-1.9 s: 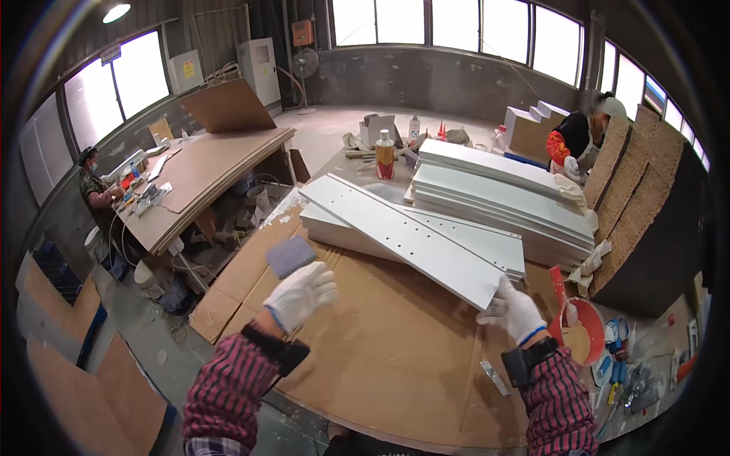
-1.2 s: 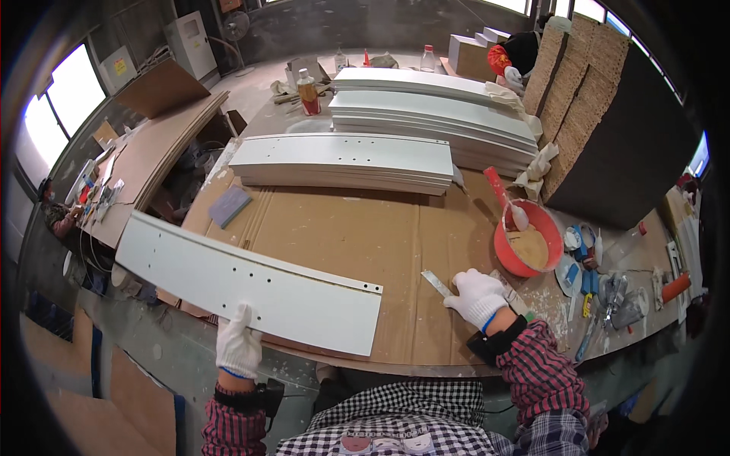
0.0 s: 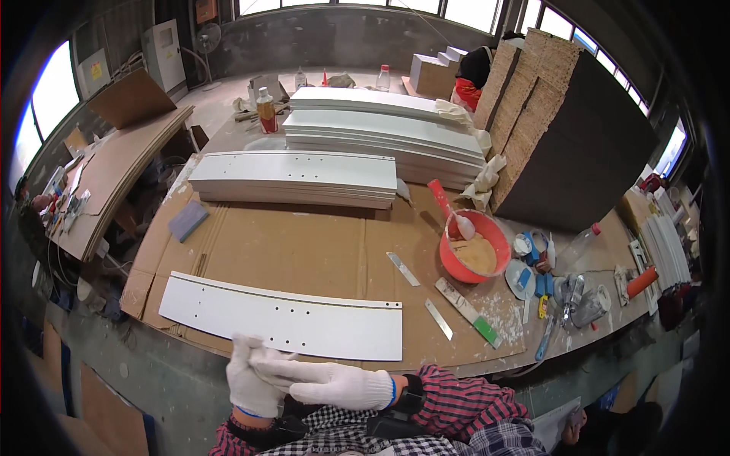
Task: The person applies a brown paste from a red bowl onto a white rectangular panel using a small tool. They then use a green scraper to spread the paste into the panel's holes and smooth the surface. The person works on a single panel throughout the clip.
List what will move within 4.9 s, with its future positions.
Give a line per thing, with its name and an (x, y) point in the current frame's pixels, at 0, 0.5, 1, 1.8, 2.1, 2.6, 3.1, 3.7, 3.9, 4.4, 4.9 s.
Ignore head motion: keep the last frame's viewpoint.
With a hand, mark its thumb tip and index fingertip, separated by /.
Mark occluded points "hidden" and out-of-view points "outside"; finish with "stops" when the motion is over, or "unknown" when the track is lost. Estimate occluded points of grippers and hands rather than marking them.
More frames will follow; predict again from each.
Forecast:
white rectangular panel with drilled holes: (279, 320) (279, 320) (252, 323) (236, 317) (236, 318) (242, 311) (251, 316) (249, 314) stops
left hand: (217, 332)/(246, 338) (192, 355)/(196, 356) (266, 352)/(248, 335) (267, 351)/(257, 338) (267, 351)/(257, 334) (263, 353)/(249, 336) (261, 351)/(248, 336) (269, 347)/(263, 331) stops
right hand: (292, 389)/(262, 367) (478, 253)/(480, 251) (480, 257)/(482, 254) (323, 341)/(323, 338) (317, 344)/(315, 341) (319, 353)/(313, 347) (492, 257)/(503, 252) (491, 237)/(493, 237) (435, 253)/(437, 252) (325, 309)/(324, 308) (318, 311)/(317, 309)

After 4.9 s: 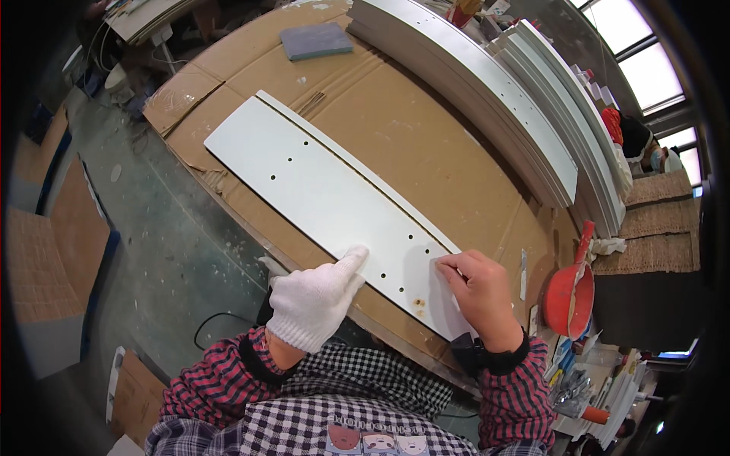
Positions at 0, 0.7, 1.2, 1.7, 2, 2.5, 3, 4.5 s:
right hand: (442, 270)/(441, 265) (412, 297)/(402, 283) (421, 303)/(408, 285) (422, 314)/(407, 296) (423, 310)/(408, 290) (426, 308)/(413, 286) (435, 323)/(425, 300) (573, 297)/(573, 295)

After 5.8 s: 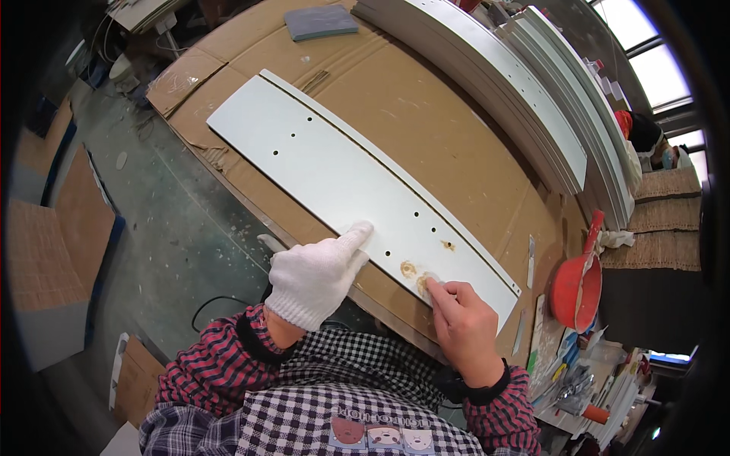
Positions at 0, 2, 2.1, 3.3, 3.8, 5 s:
right hand: (438, 303)/(431, 283) (474, 271)/(476, 263) (458, 268)/(461, 261) (410, 277)/(398, 260) (409, 267)/(394, 248) (416, 274)/(400, 250)

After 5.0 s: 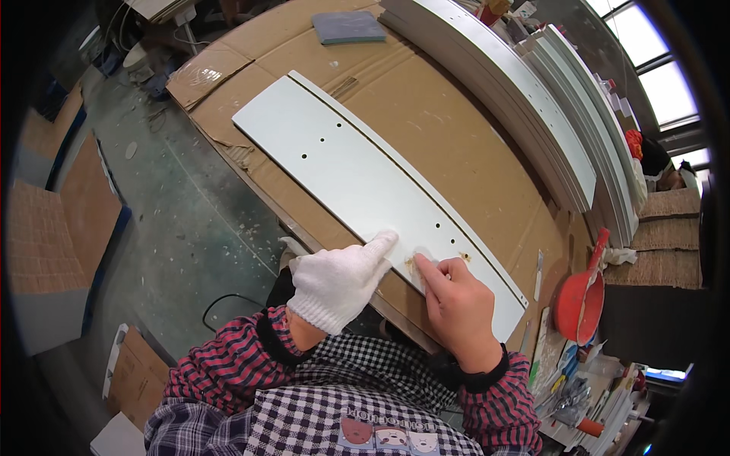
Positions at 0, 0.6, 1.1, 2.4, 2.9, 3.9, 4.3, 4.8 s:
right hand: (432, 283)/(418, 260) (436, 306)/(423, 285) (450, 302)/(438, 279) (436, 294)/(461, 289) (439, 289)/(459, 292) (424, 300)/(441, 278) (415, 323)/(430, 271) (406, 332)/(420, 276)

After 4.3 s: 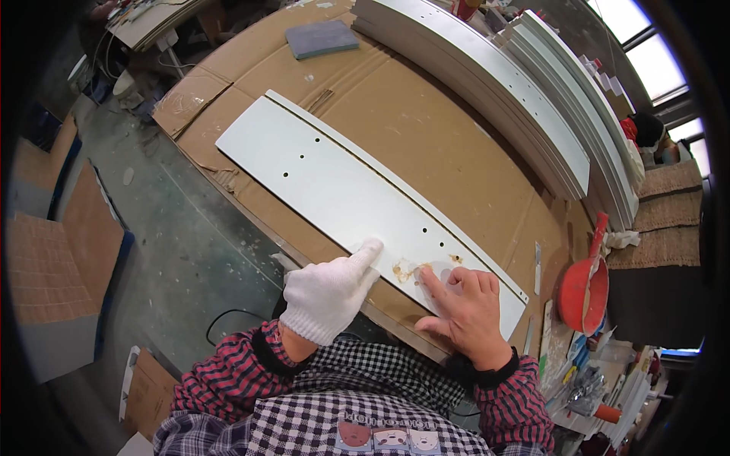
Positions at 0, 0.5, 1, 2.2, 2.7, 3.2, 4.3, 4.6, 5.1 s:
right hand: (412, 328)/(423, 275) (403, 336)/(414, 281) (396, 325)/(406, 269) (442, 314)/(464, 266) (433, 303)/(457, 256) unknown

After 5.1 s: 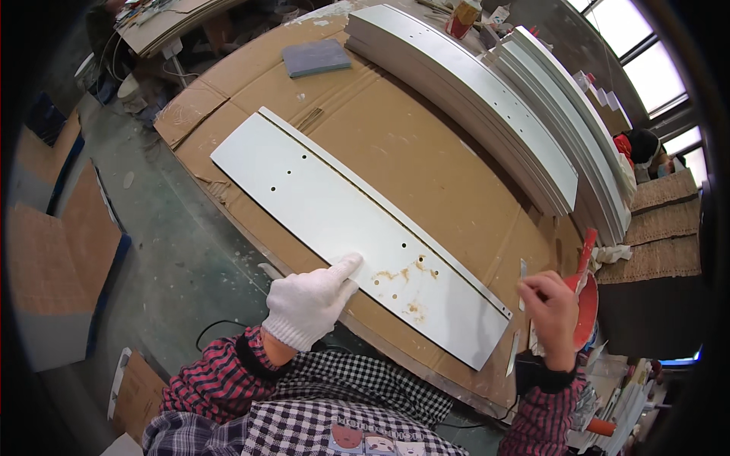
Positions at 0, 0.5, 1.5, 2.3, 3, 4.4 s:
right hand: (525, 289)/(526, 285) (434, 264)/(433, 261) (442, 277)/(433, 261) (445, 286)/(429, 265) (584, 305)/(585, 304) (417, 251)/(416, 247)

